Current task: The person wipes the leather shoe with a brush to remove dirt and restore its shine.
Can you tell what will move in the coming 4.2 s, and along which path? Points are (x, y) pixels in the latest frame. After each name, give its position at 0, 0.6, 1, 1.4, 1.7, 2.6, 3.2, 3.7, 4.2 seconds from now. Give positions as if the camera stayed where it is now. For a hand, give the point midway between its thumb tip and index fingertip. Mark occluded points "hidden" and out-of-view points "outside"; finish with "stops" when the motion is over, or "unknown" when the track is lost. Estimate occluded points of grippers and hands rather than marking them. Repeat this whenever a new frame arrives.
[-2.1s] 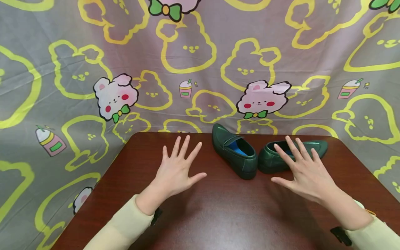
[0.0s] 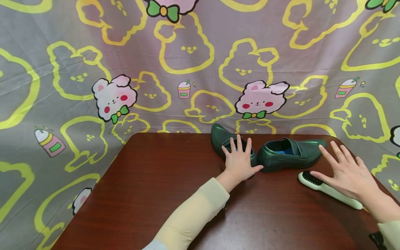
dark green leather loafer: (227, 143) (229, 145) (228, 152) (236, 162) (237, 162) (233, 163) (220, 167) (217, 175) (222, 179)
left hand: (257, 152) (251, 156) (236, 165) (224, 171) (221, 169) (210, 161) (193, 163) (186, 168) (190, 169)

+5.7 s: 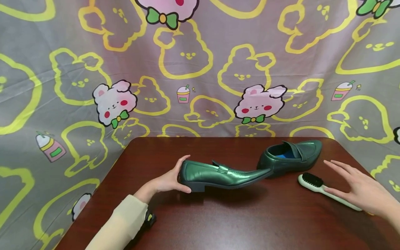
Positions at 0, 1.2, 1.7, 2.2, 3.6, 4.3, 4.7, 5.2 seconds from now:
pale green shoe brush: (326, 190) (325, 189) (323, 190) (326, 184) (283, 150) (260, 148) (250, 153) (237, 159)
right hand: (325, 176) (328, 193) (329, 194) (337, 189) (289, 158) (270, 156) (258, 157) (243, 162)

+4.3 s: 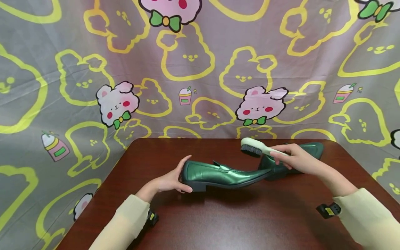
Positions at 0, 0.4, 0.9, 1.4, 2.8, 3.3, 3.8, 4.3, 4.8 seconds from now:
dark green leather loafer: (221, 176) (221, 176) (220, 176) (219, 177) (218, 178) (219, 176) (206, 168) (219, 176) (218, 181)
pale green shoe brush: (262, 149) (252, 153) (240, 159) (219, 160) (200, 162) (206, 155) (204, 179) (210, 155) (207, 171)
right hand: (272, 157) (260, 158) (245, 163) (223, 163) (204, 165) (211, 158) (209, 179) (214, 159) (213, 172)

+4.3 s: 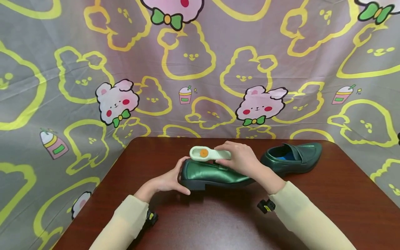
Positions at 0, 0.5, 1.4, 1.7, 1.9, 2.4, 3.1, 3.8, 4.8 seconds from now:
dark green leather loafer: (219, 176) (218, 180) (216, 180) (219, 175) (218, 178) (219, 175) (203, 165) (209, 169) (201, 170)
pale green shoe brush: (210, 154) (207, 170) (210, 168) (217, 152) (212, 166) (218, 158) (215, 172) (218, 179) (223, 172)
right hand: (214, 158) (213, 172) (216, 170) (221, 156) (218, 168) (223, 162) (220, 173) (223, 179) (228, 174)

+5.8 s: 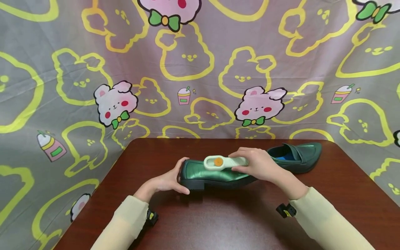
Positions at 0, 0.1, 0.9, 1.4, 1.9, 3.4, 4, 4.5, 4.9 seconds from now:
dark green leather loafer: (219, 176) (219, 176) (206, 170) (219, 175) (218, 177) (216, 176) (218, 175) (210, 174) (217, 176)
pale green shoe brush: (225, 162) (227, 159) (229, 175) (237, 161) (237, 166) (238, 166) (246, 155) (239, 172) (241, 163)
right hand: (230, 166) (231, 163) (235, 177) (242, 165) (242, 168) (244, 169) (251, 160) (245, 174) (247, 166)

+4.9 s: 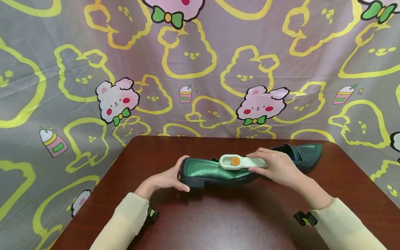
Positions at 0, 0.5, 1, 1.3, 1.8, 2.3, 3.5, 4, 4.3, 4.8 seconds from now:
dark green leather loafer: (218, 174) (209, 172) (219, 174) (214, 172) (220, 174) stops
pale green shoe brush: (242, 162) (238, 174) (252, 157) (243, 174) (256, 159) (252, 171) (275, 161) (264, 172) (280, 166) (285, 163)
right hand: (248, 165) (244, 175) (257, 161) (250, 175) (261, 164) (258, 174) (280, 165) (271, 176) (286, 171) (291, 169)

